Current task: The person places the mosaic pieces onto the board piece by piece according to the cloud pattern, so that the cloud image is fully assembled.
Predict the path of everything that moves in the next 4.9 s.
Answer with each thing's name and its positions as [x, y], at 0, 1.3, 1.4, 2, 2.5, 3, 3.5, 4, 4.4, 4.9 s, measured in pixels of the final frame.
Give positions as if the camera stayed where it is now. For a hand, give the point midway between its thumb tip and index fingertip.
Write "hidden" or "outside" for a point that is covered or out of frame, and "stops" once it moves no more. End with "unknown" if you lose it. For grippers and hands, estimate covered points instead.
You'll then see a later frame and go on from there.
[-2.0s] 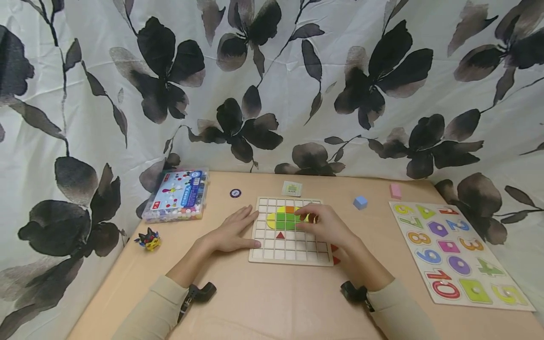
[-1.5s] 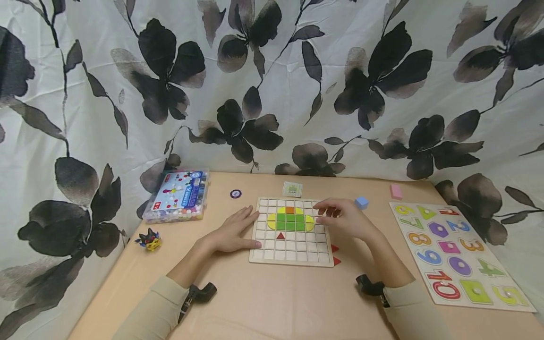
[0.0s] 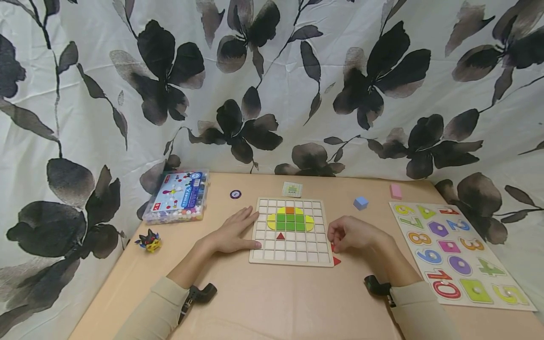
red triangle mosaic piece: [334, 247] [334, 245] [334, 245] [333, 239] [332, 231] [319, 226] [304, 225] [295, 228] [290, 234] [290, 236]
right hand: [333, 248] [334, 249] [334, 248] [332, 240] [330, 233] [317, 229] [304, 228] [294, 230] [290, 236] [289, 238]

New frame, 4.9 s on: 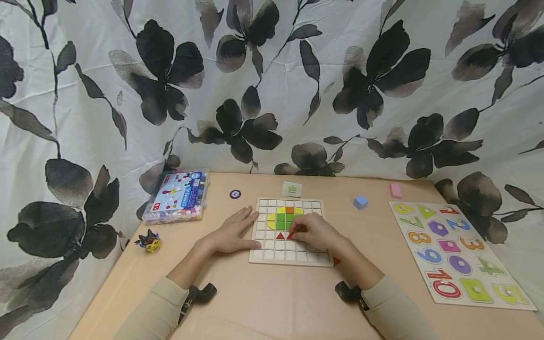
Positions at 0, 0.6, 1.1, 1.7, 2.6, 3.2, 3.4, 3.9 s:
right hand: [289, 238] [289, 239] [289, 238] [301, 224] [331, 229] [337, 259] stops

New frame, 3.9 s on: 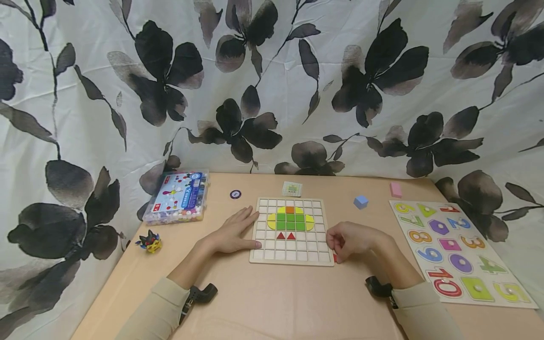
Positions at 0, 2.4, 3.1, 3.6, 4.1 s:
red triangle mosaic piece: [336, 259] [327, 224] [308, 225] [301, 233] [300, 237]
right hand: [336, 258] [327, 226] [307, 227] [299, 235] [298, 239]

